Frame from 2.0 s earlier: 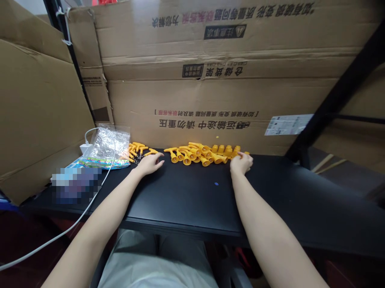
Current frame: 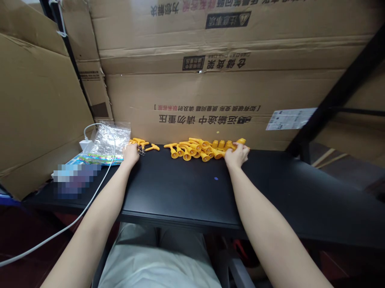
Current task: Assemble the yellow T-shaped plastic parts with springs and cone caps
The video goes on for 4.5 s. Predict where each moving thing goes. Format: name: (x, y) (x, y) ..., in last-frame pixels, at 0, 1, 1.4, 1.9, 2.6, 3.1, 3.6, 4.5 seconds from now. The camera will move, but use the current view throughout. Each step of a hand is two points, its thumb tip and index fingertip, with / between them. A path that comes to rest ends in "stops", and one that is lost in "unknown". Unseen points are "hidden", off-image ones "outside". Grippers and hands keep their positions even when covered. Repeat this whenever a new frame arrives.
yellow cone cap: (240, 143) (182, 149) (177, 153) (174, 153) (177, 149) stops
yellow T-handle with metal spiral: (134, 143) (154, 148) stops
left hand: (135, 152)/(140, 149) (154, 151)/(163, 149) (156, 151)/(165, 150) (158, 151)/(164, 143) (158, 150)/(161, 147) stops
right hand: (230, 150)/(231, 144) (186, 152)/(180, 145) (180, 157)/(174, 150) (177, 157)/(173, 151) (179, 154)/(176, 147) (177, 148)/(178, 149) (178, 144)/(181, 152) (177, 145)/(177, 148)

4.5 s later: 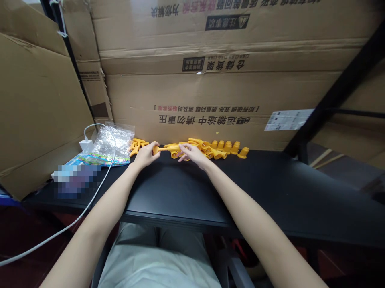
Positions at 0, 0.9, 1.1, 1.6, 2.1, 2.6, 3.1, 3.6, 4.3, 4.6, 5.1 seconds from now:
yellow cone cap: (174, 148) (176, 151) (176, 150) (174, 150) (174, 150) (187, 142) (206, 139) (191, 144) (188, 144) stops
yellow T-handle with metal spiral: (156, 149) (158, 150) (157, 150) (157, 150) (157, 150) (171, 136) (197, 128) (180, 140) stops
left hand: (159, 152)/(159, 147) (163, 153)/(161, 148) (163, 152)/(160, 148) (163, 152)/(160, 148) (162, 153)/(160, 148) (162, 151)/(159, 138) (161, 153)/(161, 144) (161, 154)/(162, 146) (169, 162)/(173, 158) (172, 163)/(175, 156) (173, 163)/(176, 158)
right hand: (177, 145)/(177, 148) (178, 142)/(182, 156) (180, 140)/(182, 154) (177, 147)/(176, 150) (178, 145)/(177, 151) (190, 138)/(191, 141) (202, 141)/(206, 137) (187, 149)/(185, 144) (183, 152)/(183, 143) (183, 152)/(185, 143) (225, 145)/(226, 140)

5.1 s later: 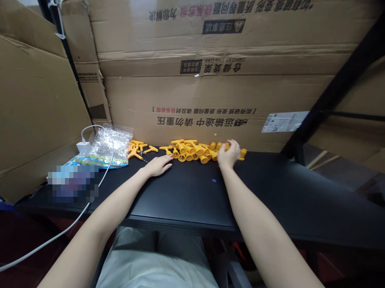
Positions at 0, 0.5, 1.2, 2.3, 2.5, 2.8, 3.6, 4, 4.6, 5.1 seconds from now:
yellow cone cap: (243, 154) (243, 154) (243, 152) (208, 131) (187, 139) (175, 154) stops
yellow T-handle with metal spiral: hidden hidden hidden (136, 144) (146, 147) (149, 150) (153, 154) stops
left hand: (171, 165)/(174, 159) (172, 165)/(174, 159) (161, 157)/(167, 155) (138, 152)/(141, 149) (146, 151)/(149, 147) (149, 153)/(152, 149) (155, 156)/(158, 153) stops
right hand: (222, 146)/(224, 141) (232, 157)/(232, 154) (232, 157)/(233, 155) (203, 137)/(206, 131) (185, 145)/(190, 137) (180, 158)/(177, 153) (177, 158)/(173, 153) (177, 157)/(175, 151) (177, 156)/(175, 149) (178, 146)/(180, 157)

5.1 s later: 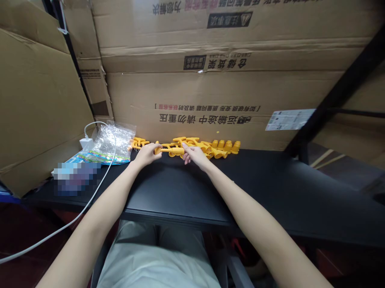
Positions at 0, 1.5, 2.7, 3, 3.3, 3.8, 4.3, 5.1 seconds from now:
yellow cone cap: (177, 151) (175, 149) (176, 147) (188, 142) (183, 146) hidden hidden hidden
yellow T-handle with metal spiral: (158, 150) (157, 149) (157, 147) (173, 136) (174, 141) (175, 140) (175, 140) hidden
left hand: (159, 153)/(162, 148) (163, 152)/(160, 148) (163, 153)/(161, 142) (160, 151)/(160, 141) (159, 152)/(160, 144) (159, 155)/(161, 153) (152, 154)/(156, 153) (137, 153)/(141, 150)
right hand: (180, 143)/(183, 154) (178, 150)/(177, 147) (178, 149)/(180, 146) (186, 145)/(188, 139) (183, 150)/(176, 145) (174, 156)/(171, 146) unknown

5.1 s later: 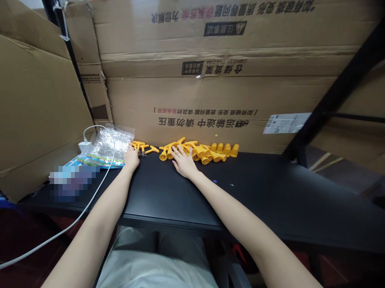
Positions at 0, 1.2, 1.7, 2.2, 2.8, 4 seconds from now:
yellow cone cap: (227, 150) (227, 150) (227, 150) (227, 150) (227, 149) (185, 142)
yellow T-handle with metal spiral: (135, 146) (149, 149) (150, 149) (148, 148) (149, 149) (151, 153)
left hand: (136, 156)/(140, 154) (152, 155)/(152, 157) (153, 153)/(152, 155) (152, 155)/(152, 153) (152, 151)/(151, 149) (153, 154)/(154, 150)
right hand: (173, 160)/(169, 152) (174, 160)/(170, 154) (193, 146)/(190, 139) (225, 152)/(223, 150) (226, 149)/(222, 153) (186, 146)/(188, 140)

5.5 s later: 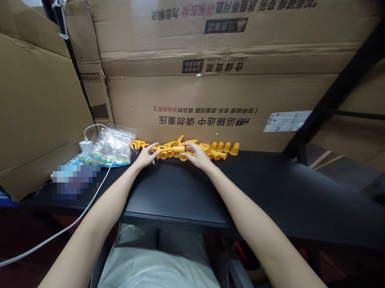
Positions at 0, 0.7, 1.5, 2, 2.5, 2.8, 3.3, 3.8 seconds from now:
yellow cone cap: (179, 149) (177, 151) (177, 150) (175, 149) (176, 149) (176, 150) (176, 149) (182, 138)
yellow T-handle with metal spiral: (157, 150) (158, 150) (158, 150) (157, 150) (157, 150) (157, 150) (158, 150) (171, 134)
right hand: (179, 154)/(180, 146) (180, 147)/(180, 150) (181, 145)/(180, 156) (179, 152)/(178, 145) (179, 151)/(178, 146) (179, 151)/(178, 147) (179, 149)/(180, 148) (179, 142)/(182, 134)

